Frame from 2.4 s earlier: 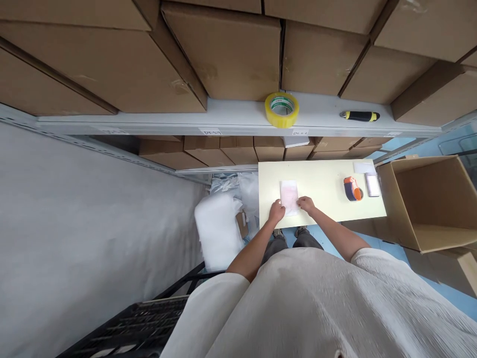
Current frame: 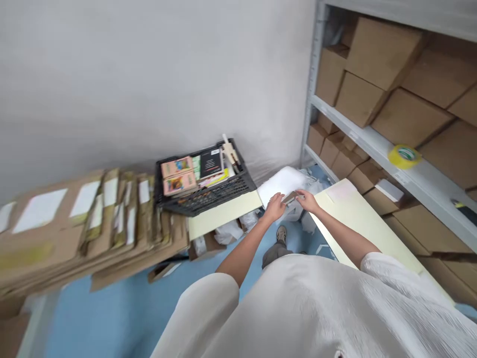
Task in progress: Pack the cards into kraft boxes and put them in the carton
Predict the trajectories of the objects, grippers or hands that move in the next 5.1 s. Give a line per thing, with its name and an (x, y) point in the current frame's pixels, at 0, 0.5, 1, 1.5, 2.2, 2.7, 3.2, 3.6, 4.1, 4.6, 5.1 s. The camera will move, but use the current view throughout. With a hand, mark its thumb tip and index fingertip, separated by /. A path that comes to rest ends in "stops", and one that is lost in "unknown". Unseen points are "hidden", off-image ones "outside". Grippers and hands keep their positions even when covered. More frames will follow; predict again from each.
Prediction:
small kraft box with white labels: (41, 224) (41, 224) (41, 224) (41, 224) (41, 224) (47, 231) (45, 231) (42, 233) (39, 233) (54, 221) (128, 197)
left hand: (283, 204)/(286, 196) (220, 232)/(222, 219) (71, 292)/(79, 270) (33, 287)/(24, 267) (22, 289)/(23, 268) (2, 295)/(19, 270) outside/(5, 270) outside outside outside (72, 256)/(77, 228)
right hand: (296, 198)/(293, 193) (239, 218)/(233, 217) (117, 267)/(106, 263) (62, 274)/(53, 255) (55, 277)/(58, 259) (55, 274)/(49, 257) (60, 268)/(48, 256) (52, 275)/(55, 261) (54, 265)/(43, 257) (80, 243)/(58, 236) (144, 228)/(134, 214)

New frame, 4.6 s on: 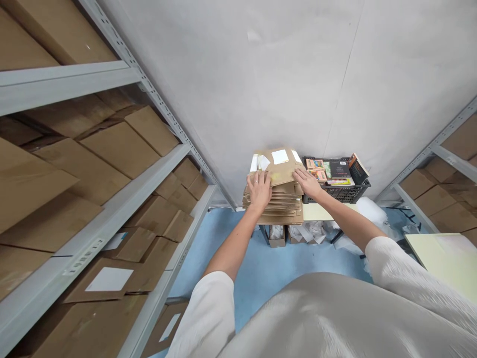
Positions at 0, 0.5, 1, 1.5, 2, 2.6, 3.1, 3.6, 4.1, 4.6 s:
small kraft box with white labels: (281, 166) (319, 167) (395, 191) (475, 246) outside outside outside (469, 281) (476, 286) (471, 284)
left hand: (269, 188)/(271, 172) (306, 185)/(313, 172) (378, 203)/(389, 195) (443, 241)/(459, 244) (468, 260)/outside (446, 264)/(459, 270) (452, 279)/(458, 282) (447, 288)/(451, 288) (446, 280)/(452, 281) (444, 268)/(452, 273)
right hand: (300, 181)/(291, 173) (338, 186)/(330, 177) (415, 217)/(405, 205) outside outside (475, 297)/(470, 293) outside outside outside (472, 301)/outside

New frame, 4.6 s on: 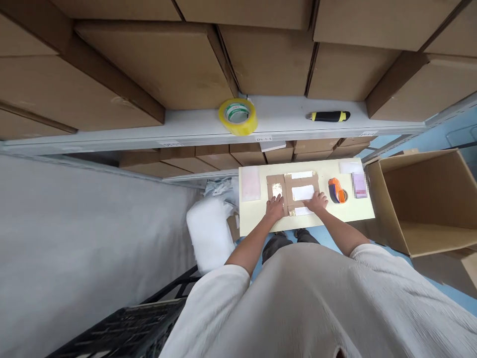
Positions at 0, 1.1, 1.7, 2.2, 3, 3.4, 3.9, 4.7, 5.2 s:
small kraft box with white labels: (293, 194) (293, 194) (290, 193) (289, 195) (292, 182) (292, 184) (292, 185) (294, 188) (295, 200)
left hand: (282, 209)/(284, 198) (273, 191)/(267, 185) (273, 194)/(269, 188) (270, 191)/(263, 186) (270, 177)/(269, 172) (274, 183)/(270, 175) (277, 198)/(274, 186) (278, 185)/(274, 178) (280, 199)/(278, 191)
right hand: (303, 199)/(313, 193) (313, 188)/(317, 182) (309, 192)/(313, 184) (310, 188)/(314, 183) (319, 186)/(314, 183) (310, 183)/(313, 173) (315, 182)/(312, 168) (312, 186)/(312, 180) (313, 198)/(312, 191)

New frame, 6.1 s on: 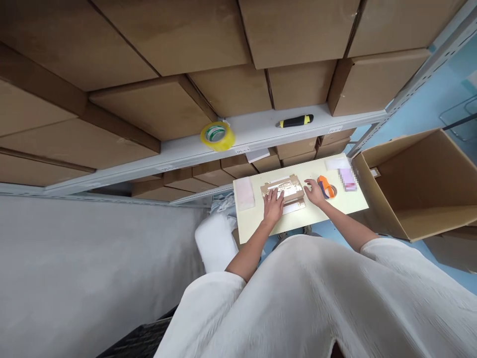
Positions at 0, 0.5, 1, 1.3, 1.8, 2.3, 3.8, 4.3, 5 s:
orange and blue tape dispenser: (326, 188) (324, 186) (315, 176) (293, 177) (290, 180) (289, 179) (284, 187) (285, 184) (281, 184)
left hand: (283, 201)/(284, 192) (283, 200)/(285, 192) (282, 200)/(284, 192) (282, 200)/(284, 191) (279, 201)/(283, 190) (279, 201)/(282, 191) (270, 191)/(261, 185) unknown
right hand: (306, 187)/(304, 183) (323, 195)/(323, 195) (320, 182)/(319, 181) (304, 177)/(303, 179) (294, 185)/(300, 181) (298, 190)/(297, 181) (297, 193)/(290, 184) (297, 189)/(293, 182) (295, 186)/(289, 182)

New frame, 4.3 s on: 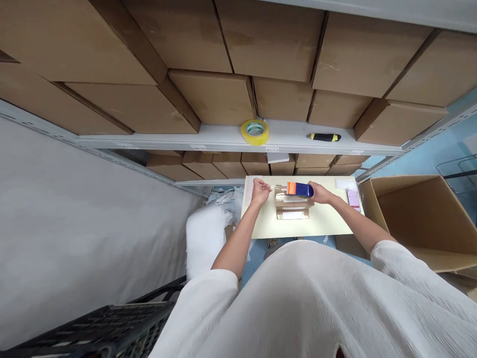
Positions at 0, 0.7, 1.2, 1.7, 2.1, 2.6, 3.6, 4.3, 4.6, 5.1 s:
orange and blue tape dispenser: (299, 189) (293, 189) (292, 189) (292, 190) (291, 191) (303, 191) (331, 192) (330, 194) (318, 194) (315, 194)
right hand: (309, 197)/(307, 190) (307, 194)/(302, 189) (305, 193)/(301, 188) (305, 194)/(301, 189) (305, 195)/(300, 189) (316, 193)/(309, 188) (345, 195)/(338, 190) (342, 197)/(335, 191) (329, 198)/(321, 190) (320, 199)/(316, 191)

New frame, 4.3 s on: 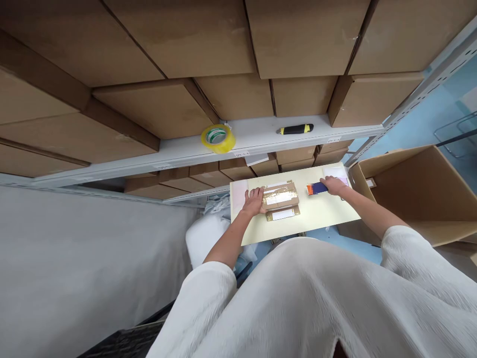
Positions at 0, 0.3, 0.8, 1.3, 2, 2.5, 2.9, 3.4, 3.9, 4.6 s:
small kraft box with white labels: (280, 200) (280, 199) (282, 200) (281, 200) (281, 200) (280, 200) (280, 200) (280, 200) (280, 200) (278, 190)
orange and blue tape dispenser: (317, 188) (305, 190) (301, 190) (299, 191) (299, 191) (303, 190) (314, 188) (317, 189) stops
left hand: (265, 212)/(264, 189) (265, 212)/(265, 188) (267, 212)/(266, 188) (266, 212)/(267, 189) (266, 212)/(266, 189) (266, 213)/(265, 191) (266, 213)/(264, 190) (267, 212)/(263, 189) (272, 196)/(258, 188) (260, 191)/(259, 187)
right hand: (330, 188)/(322, 183) (317, 192)/(308, 184) (308, 194)/(304, 186) (304, 191)/(301, 185) (303, 193)/(302, 187) (304, 199)/(308, 187) (316, 185)/(319, 189) (322, 195)/(321, 193) (286, 191)/(295, 179) (294, 185)/(295, 179)

